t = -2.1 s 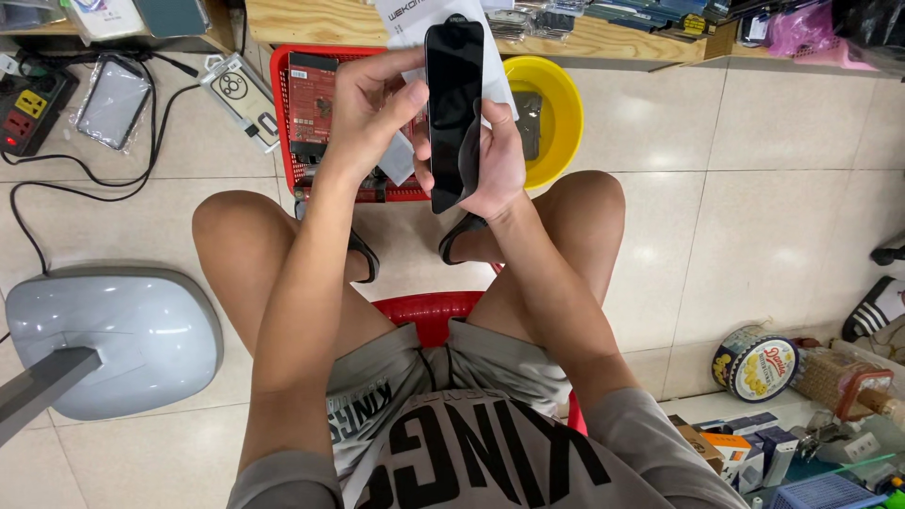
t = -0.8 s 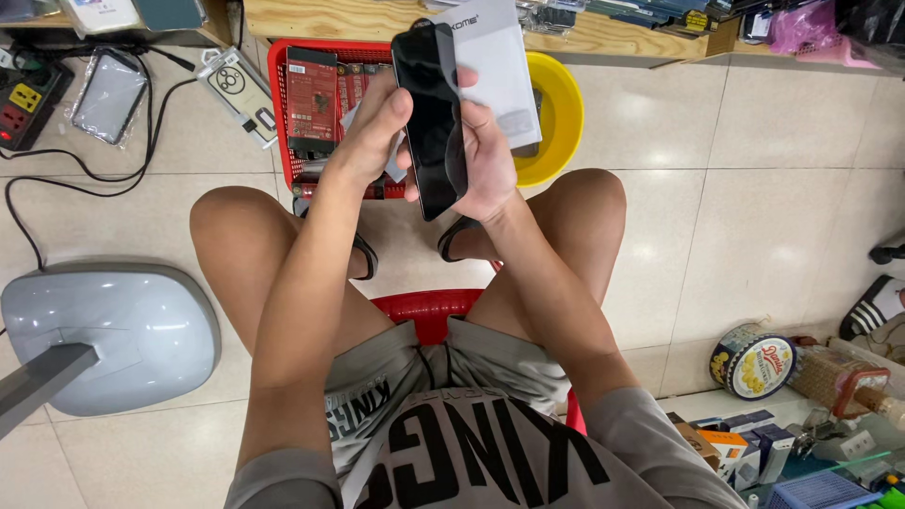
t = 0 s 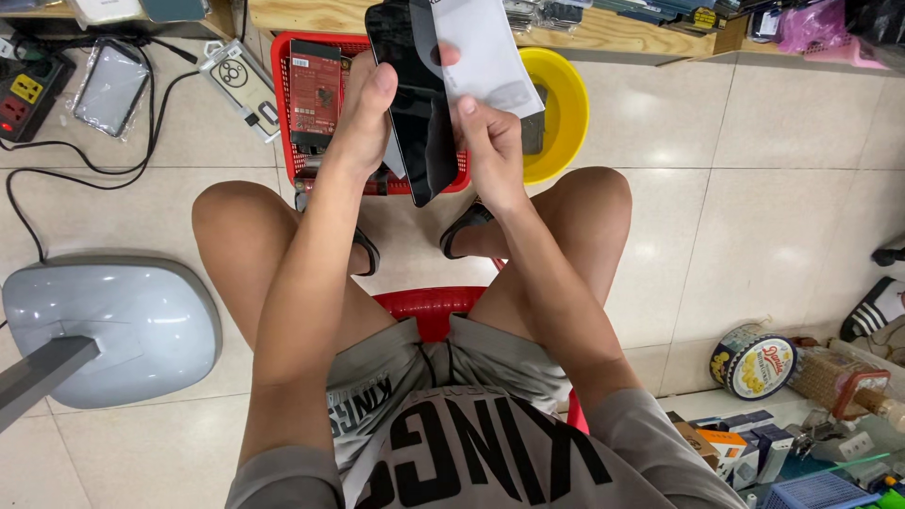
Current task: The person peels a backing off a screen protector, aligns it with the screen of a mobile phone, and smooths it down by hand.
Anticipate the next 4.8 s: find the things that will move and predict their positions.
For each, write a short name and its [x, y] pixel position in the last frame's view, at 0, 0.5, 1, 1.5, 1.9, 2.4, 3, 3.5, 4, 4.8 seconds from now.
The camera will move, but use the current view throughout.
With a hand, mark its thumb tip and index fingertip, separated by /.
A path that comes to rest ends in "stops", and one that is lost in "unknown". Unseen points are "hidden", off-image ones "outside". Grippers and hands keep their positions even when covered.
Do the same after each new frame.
black glass screen protector: [416, 99] [411, 95] [423, 105] [432, 114] [451, 128] [455, 134] [407, 85] [449, 57] [440, 69] [443, 79]
white Wekome paper sleeve: [486, 59] [483, 59] [493, 61] [498, 61] [506, 63] [508, 68] [497, 64] [381, 9] [494, 66] [489, 70]
small grey-white wipe packet: [393, 158] [392, 157] [399, 161] [360, 114] [365, 114] [367, 114] [395, 163] [400, 148] stops
left hand: [407, 67]/[434, 42] [403, 74]/[448, 61] [403, 74]/[462, 76] [408, 85]/[469, 92] [442, 116]/[489, 104] [455, 127]/[493, 107] [360, 70]/[445, 41] [393, 30]/[406, 18] [402, 31]/[425, 35] [414, 38]/[436, 49]
right hand: [470, 103]/[446, 139] [417, 173]/[428, 119] [466, 104]/[460, 146] [459, 109]/[485, 153] [460, 106]/[491, 146] [479, 97]/[498, 150] [462, 109]/[427, 104] [494, 90]/[470, 74] [470, 110]/[456, 95] [457, 126]/[450, 110]

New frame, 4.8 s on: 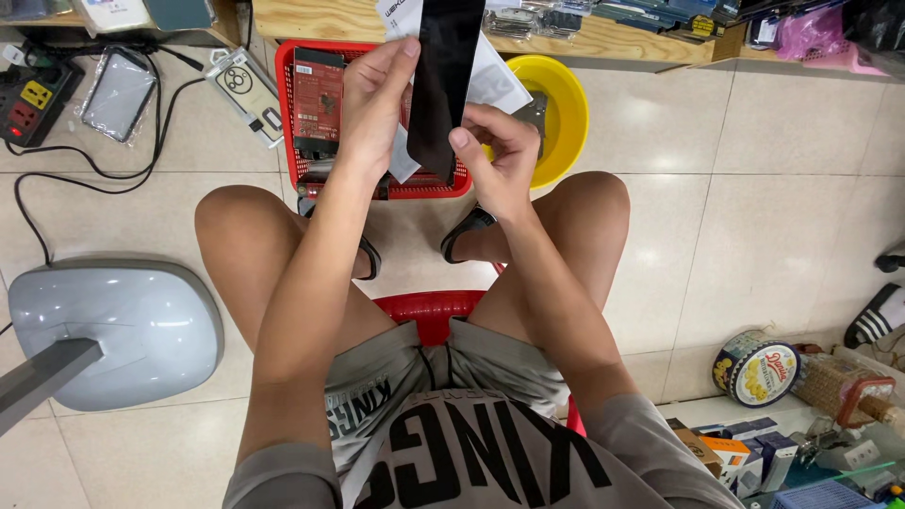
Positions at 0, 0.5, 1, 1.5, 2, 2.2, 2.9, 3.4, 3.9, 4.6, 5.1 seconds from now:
black glass screen protector: [443, 85] [447, 79] [459, 81] [464, 94] [460, 93] [462, 96] [463, 97] [462, 99] [465, 96] [467, 83] [474, 89]
white Wekome paper sleeve: [488, 76] [483, 73] [413, 25] [420, 38] [429, 47] [434, 50] [436, 54] [436, 48] [432, 50] [422, 92] [427, 101]
left hand: [414, 45]/[437, 56] [417, 43]/[430, 67] [424, 48]/[435, 62] [434, 58]/[442, 68] [435, 57]/[451, 68] [441, 62]/[456, 75] [442, 65]/[459, 74] [444, 63]/[458, 78] [440, 61]/[457, 73] [434, 56]/[424, 92] [439, 55]/[403, 101]
right hand: [457, 131]/[450, 115] [462, 125]/[453, 122] [482, 106]/[480, 122] [504, 97]/[489, 135] [482, 104]/[475, 136] [485, 102]/[480, 137] [483, 108]/[473, 124] [479, 112]/[472, 125] [489, 103]/[481, 131] [506, 84]/[493, 79] [515, 80]/[500, 85]

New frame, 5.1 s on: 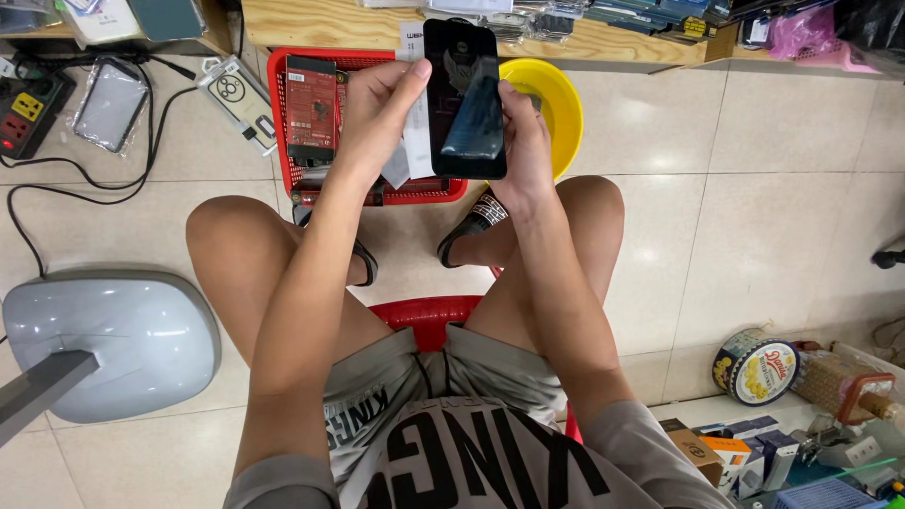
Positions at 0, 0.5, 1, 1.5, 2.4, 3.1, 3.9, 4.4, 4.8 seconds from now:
black glass screen protector: [464, 98] [459, 88] [459, 82] [474, 58] [456, 78] [456, 87] [458, 87] [457, 88] [461, 103]
white Wekome paper sleeve: [417, 110] [408, 64] [402, 32] [438, 61] [416, 99] [419, 107] [424, 116] [426, 115] [424, 134]
left hand: [427, 64]/[393, 111] [421, 64]/[431, 65] [417, 64]/[428, 64] [431, 77]/[445, 46] [416, 65]/[417, 51] [424, 70]/[428, 58] [437, 77]/[439, 67] [446, 83]/[442, 70] [439, 84]/[438, 81]
right hand: [505, 87]/[491, 93] [499, 86]/[498, 121] [499, 89]/[434, 77] [462, 112]/[486, 72] [497, 91]/[495, 74] [489, 98]/[486, 92] [486, 92]/[482, 80] [475, 93]/[470, 80] [483, 82]/[496, 122]

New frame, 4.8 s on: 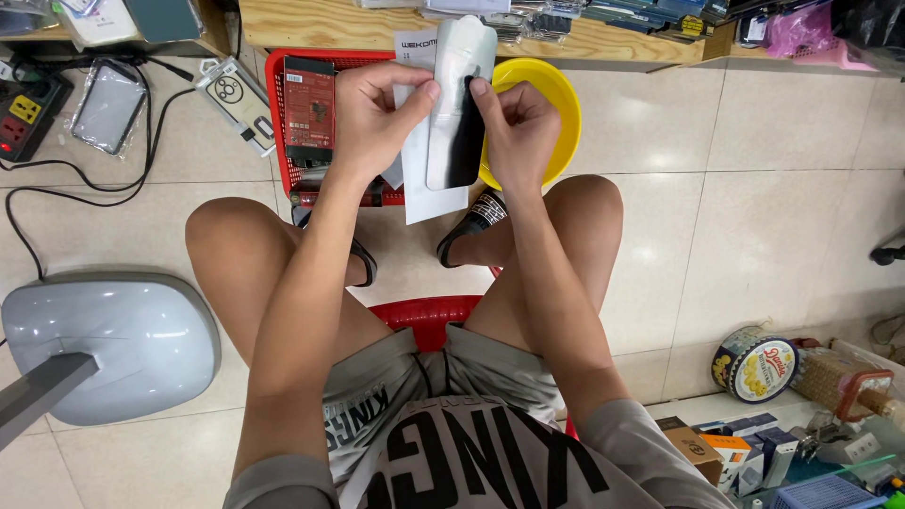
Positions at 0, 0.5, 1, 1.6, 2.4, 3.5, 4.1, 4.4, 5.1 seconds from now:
black glass screen protector: [458, 103] [458, 98] [475, 96] [497, 94] [432, 88] [436, 91] stops
white Wekome paper sleeve: [421, 134] [418, 127] [436, 95] [423, 75] [365, 38] [374, 37] stops
left hand: [436, 85]/[436, 82] [429, 79]/[430, 77] [438, 75]/[435, 71] [406, 63]/[427, 51] [381, 49]/[396, 68] [390, 51]/[401, 73] [396, 54]/[407, 76] stops
right hand: [480, 83]/[494, 123] [520, 75]/[490, 96] [478, 95]/[508, 44] [552, 91]/[471, 70] [433, 132]/[434, 95] [415, 153]/[430, 107] [438, 144]/[432, 114] [436, 138]/[432, 116] [440, 120]/[431, 110]

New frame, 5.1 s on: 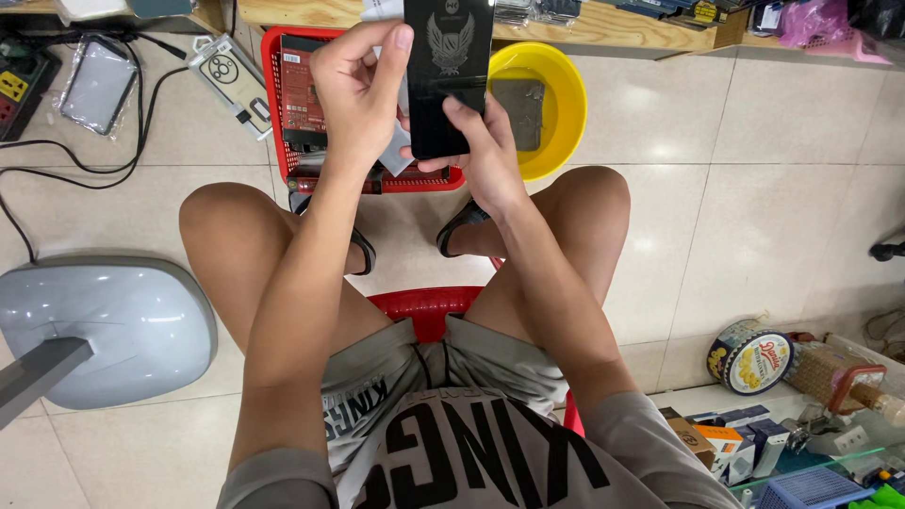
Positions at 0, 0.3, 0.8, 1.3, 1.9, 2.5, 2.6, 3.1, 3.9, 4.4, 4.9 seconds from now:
black glass screen protector: [448, 73] [446, 73] [451, 76] [439, 73] [438, 74] [447, 74] [447, 75] [444, 79] [453, 72] [584, 32] [588, 31]
white Wekome paper sleeve: [385, 14] [384, 13] [387, 14] [376, 7] [373, 5] [384, 5] [385, 6] [390, 7] [393, 7] [433, 67] [468, 122]
small grey-white wipe packet: [396, 154] [394, 155] [395, 155] [390, 156] [388, 155] [395, 154] [395, 155] [395, 154] [395, 154] [403, 156] [366, 112]
left hand: [405, 31]/[416, 50] [401, 30]/[414, 62] [406, 32]/[417, 49] [392, 23]/[406, 51] [391, 17]/[395, 64] [396, 23]/[413, 42] [396, 23]/[412, 45] [399, 21]/[413, 55] [408, 27]/[420, 52] [437, 56]/[424, 18] [472, 92]/[447, 120]
right hand: [446, 102]/[436, 91] [411, 143]/[427, 99] [429, 116]/[431, 101] [413, 144]/[426, 99] [416, 147]/[429, 96] [490, 89]/[425, 73] [488, 90]/[421, 82] [480, 98]/[440, 66] [498, 90]/[451, 71] [627, 54]/[557, 6] [656, 31]/outside

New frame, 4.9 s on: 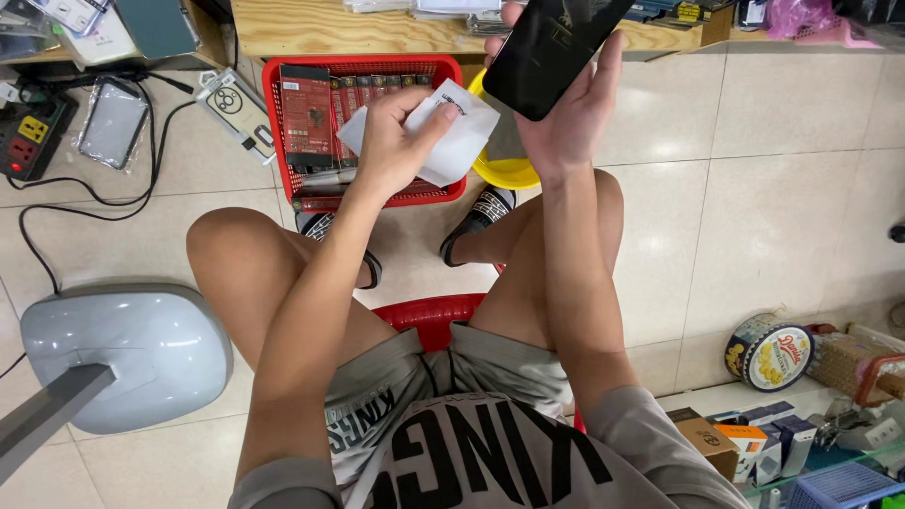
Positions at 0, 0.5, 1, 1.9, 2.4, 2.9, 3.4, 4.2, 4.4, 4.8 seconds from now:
black glass screen protector: [556, 42] [526, 47] [514, 52] [517, 68] [515, 76] [509, 79] [496, 59] [443, 84] hidden hidden
white Wekome paper sleeve: [452, 134] [457, 131] [462, 142] [462, 143] [464, 147] [464, 144] [456, 132] [427, 139] [427, 141] [422, 150]
small grey-white wipe packet: [355, 131] [356, 129] [358, 128] [359, 127] [361, 127] [360, 127] [355, 128] [340, 132] stops
left hand: [454, 106]/[433, 134] [457, 111]/[434, 135] [463, 119]/[438, 144] [463, 123]/[436, 150] [462, 130]/[437, 155] [463, 132]/[429, 153] [455, 110]/[426, 138] [432, 88]/[430, 109] [430, 87]/[430, 107] [427, 85]/[428, 66]
right hand: [619, 38]/outside [581, 30]/[500, 15] [566, 33]/[484, 21] [504, 50]/outside [590, 27]/[548, 17] [583, 22]/[542, 29] [549, 41]/[545, 8] [451, 103]/[451, 80] [440, 118]/[449, 84] [436, 106]/[437, 98]

